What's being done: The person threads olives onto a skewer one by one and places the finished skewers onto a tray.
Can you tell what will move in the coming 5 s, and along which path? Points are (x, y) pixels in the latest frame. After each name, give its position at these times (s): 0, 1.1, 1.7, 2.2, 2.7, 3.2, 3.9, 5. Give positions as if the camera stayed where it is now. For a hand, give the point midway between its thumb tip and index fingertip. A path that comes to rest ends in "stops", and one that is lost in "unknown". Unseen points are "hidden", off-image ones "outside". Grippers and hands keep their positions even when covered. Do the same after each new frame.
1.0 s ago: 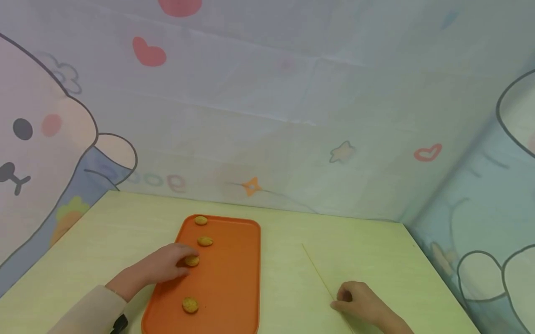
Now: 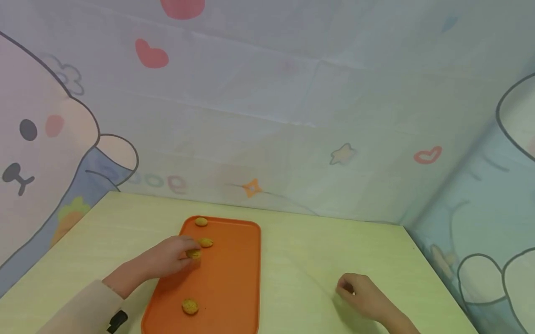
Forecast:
thin wooden skewer: (321, 282) (273, 296) (269, 302) (268, 301) (260, 303) (253, 303) (249, 300) (243, 296)
green olive: (194, 254) (205, 287) (209, 295) (215, 295) (221, 298) (229, 301) (239, 299) (254, 296)
left hand: (202, 252) (214, 285) (218, 292) (224, 293) (231, 296) (236, 298) (244, 298) (257, 293)
right hand: (329, 284) (305, 296) (301, 301) (302, 301) (296, 303) (288, 303) (282, 299) (277, 297)

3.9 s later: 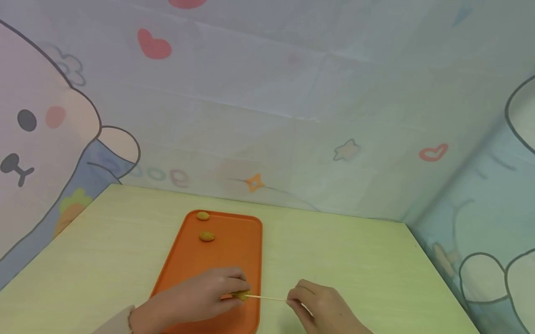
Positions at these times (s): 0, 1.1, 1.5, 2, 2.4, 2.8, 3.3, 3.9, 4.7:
thin wooden skewer: (251, 296) (245, 292) (243, 292) (242, 289) (241, 285) (256, 280) (286, 275) (293, 279) (289, 283)
green olive: (241, 294) (256, 292) (259, 293) (261, 291) (259, 287) (269, 281) (301, 278) (307, 283) (304, 284)
left hand: (246, 293) (259, 289) (263, 290) (264, 287) (262, 282) (249, 268) (212, 269) (204, 289) (203, 287)
right hand: (284, 295) (279, 293) (277, 293) (276, 289) (276, 286) (286, 283) (313, 282) (321, 288) (317, 288)

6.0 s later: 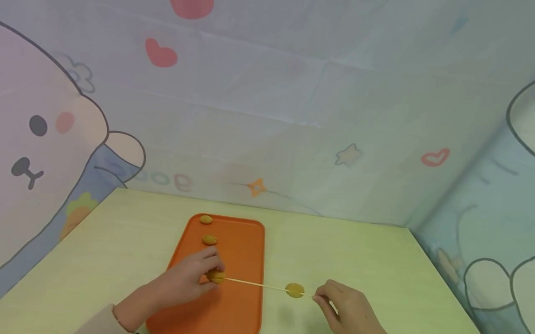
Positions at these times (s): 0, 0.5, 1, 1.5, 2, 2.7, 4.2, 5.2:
thin wooden skewer: (278, 289) (277, 290) (278, 289) (277, 289) (276, 287) (272, 285) (260, 285) (253, 285)
green olive: (294, 290) (293, 291) (294, 292) (293, 291) (292, 289) (289, 289) (276, 287) (270, 286)
green olive: (216, 276) (219, 278) (223, 279) (228, 278) (231, 277) (235, 277) (245, 282) (253, 283)
left hand: (222, 277) (224, 279) (228, 280) (232, 280) (236, 278) (238, 277) (248, 281) (254, 280)
right hand: (309, 292) (307, 291) (307, 292) (307, 292) (306, 290) (302, 289) (292, 289) (284, 289)

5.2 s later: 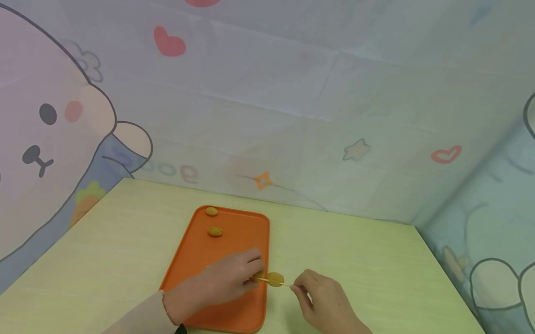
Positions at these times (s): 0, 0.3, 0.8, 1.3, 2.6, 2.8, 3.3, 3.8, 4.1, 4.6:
thin wooden skewer: (258, 278) (257, 278) (258, 279) (259, 280) (272, 283) (272, 283) (272, 284) (271, 284) (271, 283) (275, 281)
green olive: (275, 279) (274, 279) (275, 280) (276, 281) (289, 285) (289, 285) (289, 286) (288, 286) (288, 286) (291, 282)
green olive: (258, 276) (259, 276) (259, 278) (259, 277) (271, 280) (271, 280) (270, 281) (270, 281) (270, 280) (273, 277)
left hand: (259, 273) (259, 273) (261, 274) (260, 277) (226, 222) (224, 221) (222, 226) stops
right hand: (289, 283) (288, 283) (289, 283) (290, 284) (303, 288) stops

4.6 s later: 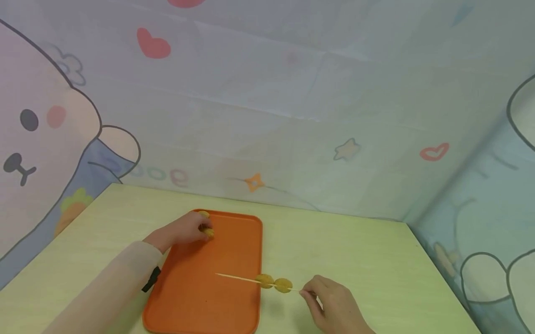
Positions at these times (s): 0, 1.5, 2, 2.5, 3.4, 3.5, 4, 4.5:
green olive: (208, 232) (210, 264) (211, 268) (215, 273) (221, 277) (222, 277) (226, 277) (230, 277)
left hand: (213, 232) (216, 264) (217, 268) (221, 272) (228, 277) (228, 277) (230, 277) (234, 277)

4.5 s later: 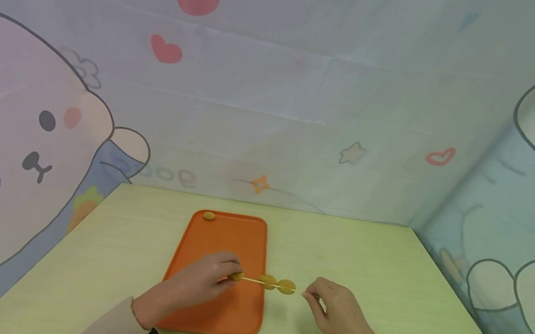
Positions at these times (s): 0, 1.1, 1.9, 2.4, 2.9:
green olive: (236, 276) (242, 278) (245, 280) (248, 273) (251, 274)
left hand: (240, 276) (245, 278) (248, 279) (252, 275) (247, 211)

